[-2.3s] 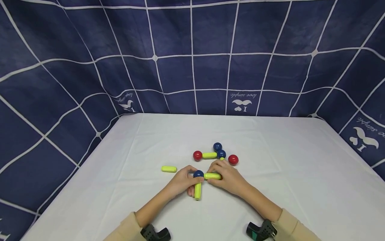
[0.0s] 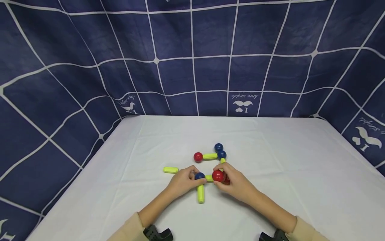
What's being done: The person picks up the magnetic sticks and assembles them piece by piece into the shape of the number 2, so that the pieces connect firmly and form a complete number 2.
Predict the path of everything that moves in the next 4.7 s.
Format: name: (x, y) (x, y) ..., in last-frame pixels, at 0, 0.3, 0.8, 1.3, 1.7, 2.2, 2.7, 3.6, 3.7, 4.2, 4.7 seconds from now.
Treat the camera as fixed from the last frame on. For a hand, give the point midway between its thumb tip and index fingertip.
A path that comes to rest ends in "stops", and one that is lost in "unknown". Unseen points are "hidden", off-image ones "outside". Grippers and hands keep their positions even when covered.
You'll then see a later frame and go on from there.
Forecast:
red magnetic ball: (218, 176) (213, 194) (207, 204) (201, 206) (204, 204) stops
yellow-green magnetic stick: (171, 170) (171, 170) (171, 170) (171, 170) (171, 170) (171, 170) (171, 170) (171, 170) (171, 170) (173, 169) (197, 169)
magnetic stick-and-ball assembly: (211, 178) (211, 178) (211, 178) (211, 178) (211, 178) (211, 178) (214, 177) (219, 170) stops
left hand: (201, 180) (201, 181) (201, 180) (202, 180) (202, 180) (202, 181) (202, 180) (178, 164) (172, 168) (168, 172) (193, 175)
right hand: (212, 179) (207, 199) (200, 212) (197, 215) (200, 200) (222, 172) (219, 181) (224, 173) stops

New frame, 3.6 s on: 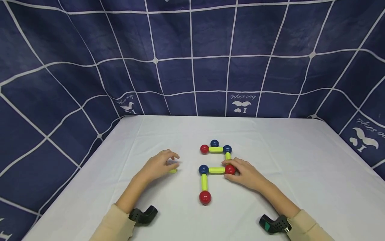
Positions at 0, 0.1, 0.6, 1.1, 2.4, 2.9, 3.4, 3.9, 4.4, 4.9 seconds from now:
yellow-green magnetic stick: (171, 171) (171, 171) (171, 168) (195, 169) (220, 195) stops
left hand: (176, 164) (170, 168) (166, 172) (191, 175) (216, 201) stops
right hand: (222, 173) (222, 171) (222, 171) (222, 171) (221, 171) (222, 170) (224, 165) (226, 144) (213, 139) (210, 140)

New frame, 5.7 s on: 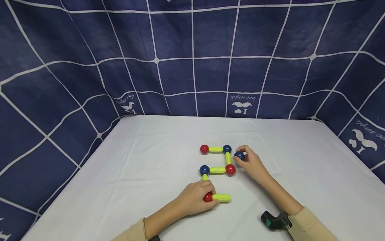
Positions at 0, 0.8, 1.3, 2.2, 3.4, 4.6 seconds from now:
blue magnetic ball: (239, 157) (237, 186) (238, 195) stops
right hand: (233, 156) (231, 191) (233, 200) (232, 201) (222, 171) (223, 170)

